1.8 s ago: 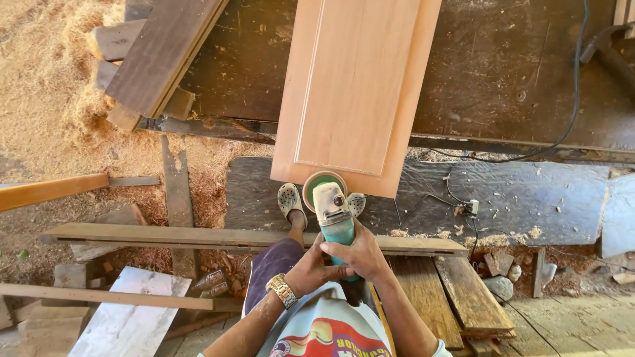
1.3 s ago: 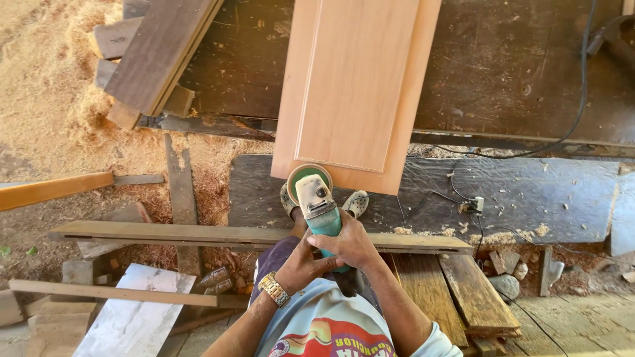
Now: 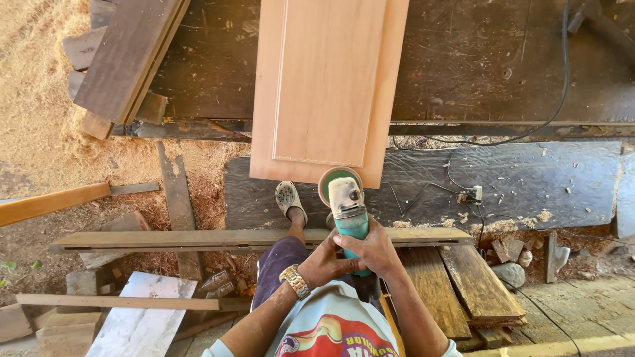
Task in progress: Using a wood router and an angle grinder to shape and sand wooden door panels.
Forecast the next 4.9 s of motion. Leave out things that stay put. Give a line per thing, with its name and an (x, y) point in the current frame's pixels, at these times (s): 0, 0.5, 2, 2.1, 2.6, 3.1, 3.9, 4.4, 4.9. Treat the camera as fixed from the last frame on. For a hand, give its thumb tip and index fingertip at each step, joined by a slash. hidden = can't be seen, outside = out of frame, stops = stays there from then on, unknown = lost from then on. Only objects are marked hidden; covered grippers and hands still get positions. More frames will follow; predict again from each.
teal angle grinder with sanding disc: (351, 222) (388, 227) (375, 224) (380, 224) (382, 224) (356, 222) (378, 225) (385, 224) (354, 221)
left hand: (362, 266)/(358, 227) (397, 273)/(391, 233) (384, 269)/(382, 235) (388, 269)/(385, 234) (390, 270)/(387, 236) (367, 267)/(364, 238) (383, 269)/(381, 235) (388, 270)/(385, 229) (363, 265)/(360, 236)
right hand: (340, 238)/(345, 222) (377, 240)/(376, 229) (366, 239)/(369, 226) (370, 238)/(372, 226) (372, 238)/(373, 227) (347, 237)/(349, 223) (366, 237)/(369, 225) (374, 234)/(377, 224) (345, 234)/(349, 219)

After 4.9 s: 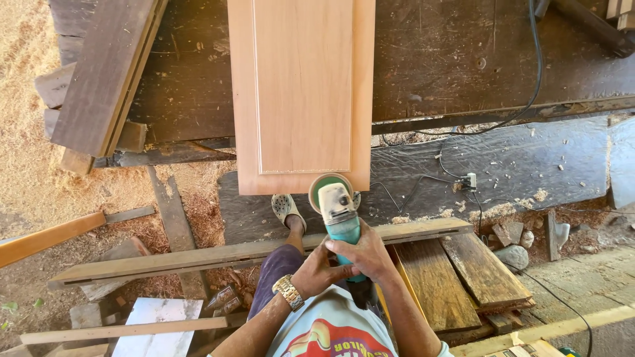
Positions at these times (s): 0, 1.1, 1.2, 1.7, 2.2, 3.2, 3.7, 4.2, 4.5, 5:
teal angle grinder with sanding disc: (342, 227) (364, 228) (359, 228) (320, 228) (280, 230) (338, 228) (321, 230) (269, 237) (279, 235) (328, 233)
left hand: (355, 271)/(351, 241) (375, 274)/(368, 232) (370, 274)/(365, 233) (336, 269)/(332, 235) (301, 270)/(297, 242) (345, 274)/(344, 235) (332, 277)/(329, 237) (288, 278)/(283, 244) (296, 276)/(291, 243) (340, 274)/(335, 237)
right hand: (333, 243)/(337, 226) (354, 242)/(357, 230) (349, 242)/(352, 230) (310, 244)/(317, 228) (269, 249)/(280, 229) (324, 240)/(328, 230) (308, 244)/(313, 232) (257, 256)/(271, 235) (266, 254)/(279, 234) (316, 248)/(322, 233)

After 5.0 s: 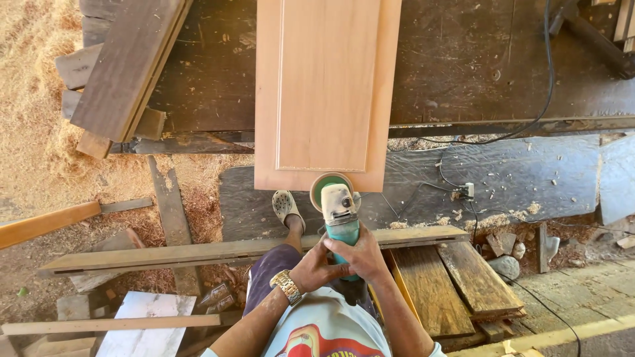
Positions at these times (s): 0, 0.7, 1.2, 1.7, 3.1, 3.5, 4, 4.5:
teal angle grinder with sanding disc: (341, 228) (390, 229) (385, 228) (339, 226) (355, 224) (378, 225) (382, 226) (357, 225)
left hand: (352, 269)/(347, 233) (398, 275)/(390, 232) (393, 273)/(387, 235) (353, 268)/(348, 236) (369, 266)/(362, 235) (392, 266)/(383, 237) (399, 268)/(390, 238) (378, 265)/(368, 235)
right hand: (330, 242)/(334, 228) (381, 242)/(380, 231) (375, 239)/(377, 228) (330, 240)/(332, 225) (347, 240)/(349, 225) (371, 238)/(373, 225) (378, 240)/(378, 226) (353, 240)/(353, 225)

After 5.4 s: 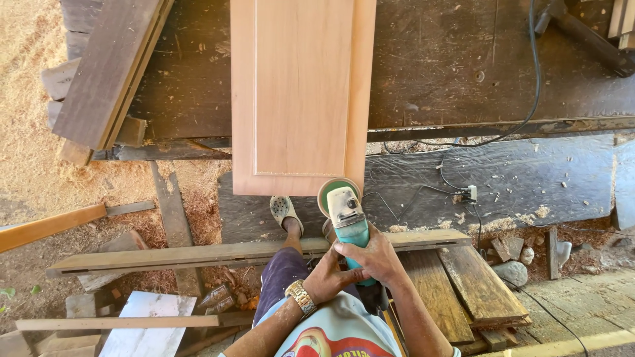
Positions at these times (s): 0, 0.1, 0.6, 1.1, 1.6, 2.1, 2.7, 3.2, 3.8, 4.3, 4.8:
teal angle grinder with sanding disc: (350, 230) (344, 229) (361, 231) (331, 229) (282, 227) (311, 227) (398, 233) (449, 232) (351, 226) (301, 210) (297, 202)
light wooden raised door panel: (302, 82) (302, 82) (302, 82) (302, 82) (302, 82) (302, 82) (302, 82) (315, 83) (283, 56) stops
left hand: (366, 274)/(361, 240) (361, 273)/(355, 239) (372, 274)/(367, 240) (346, 271)/(342, 239) (303, 265)/(300, 236) (328, 269)/(325, 237) (399, 267)/(395, 240) (344, 192)/(350, 193) (310, 241)/(317, 229) (337, 225)/(315, 206) (332, 216)/(315, 201)
right hand: (342, 245)/(347, 230) (336, 245)/(337, 230) (350, 245)/(354, 232) (321, 245)/(327, 229) (270, 246)/(277, 226) (300, 246)/(308, 229) (389, 246)/(390, 234) (440, 245)/(437, 233) (353, 251)/(349, 227) (308, 232)/(304, 212) (302, 224)/(296, 208)

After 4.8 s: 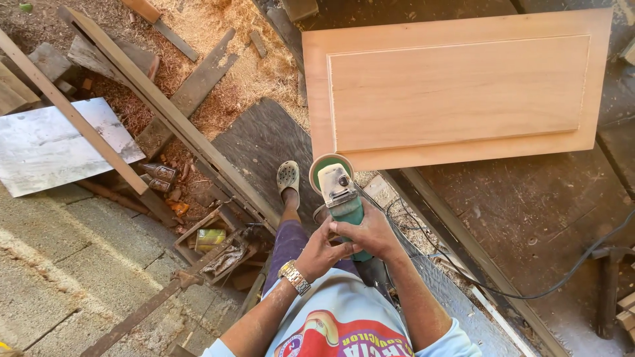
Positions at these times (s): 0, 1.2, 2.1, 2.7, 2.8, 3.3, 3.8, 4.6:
teal angle grinder with sanding disc: (344, 206) (342, 195) (354, 178) (323, 151) (327, 147) (343, 132) (336, 120) (436, 223)
light wooden raised door panel: (458, 91) (458, 91) (458, 91) (458, 91) (458, 91) (458, 91) (458, 91) (429, 135)
left hand: (357, 246)/(352, 219) (341, 251)/(338, 218) (368, 231)/(348, 193) (344, 203)/(331, 170) (346, 199)/(332, 165) (357, 187)/(342, 148) (354, 172)/(341, 137) (309, 141)/(308, 159)
right hand: (335, 227)/(338, 208) (329, 213)/(338, 197) (342, 192)/(349, 182) (311, 169)/(319, 156) (315, 164)/(326, 152) (332, 147)/(341, 141) (323, 135)/(332, 127) (422, 222)/(424, 217)

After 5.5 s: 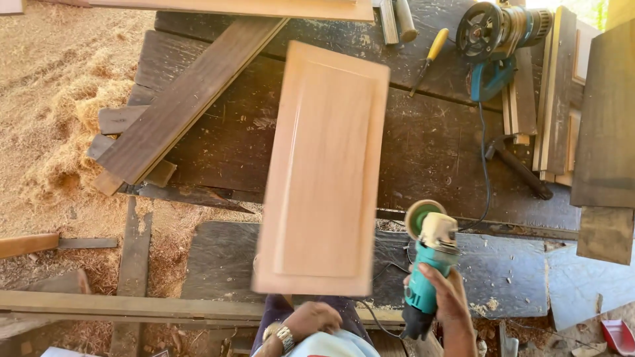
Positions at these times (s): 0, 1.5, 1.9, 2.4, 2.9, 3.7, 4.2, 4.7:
teal angle grinder with sanding disc: (432, 261) (377, 181) (305, 148) (299, 149) (320, 147) (376, 142) (424, 154) (461, 171)
light wooden raised door panel: (323, 167) (366, 159) stops
left hand: (321, 291)/(324, 303) (346, 209)/(340, 203) (323, 181)/(304, 160) (321, 177)/(303, 161) (340, 175)/(320, 160) (392, 171)/(375, 156) (437, 185)/(419, 168) (474, 201)/(452, 180)
right hand: (421, 268)/(418, 262) (369, 189)/(368, 187) (298, 156)/(300, 157) (293, 158)/(297, 155) (313, 154)/(315, 156) (370, 147)/(369, 151) (419, 156)/(416, 159) (457, 172)/(450, 176)

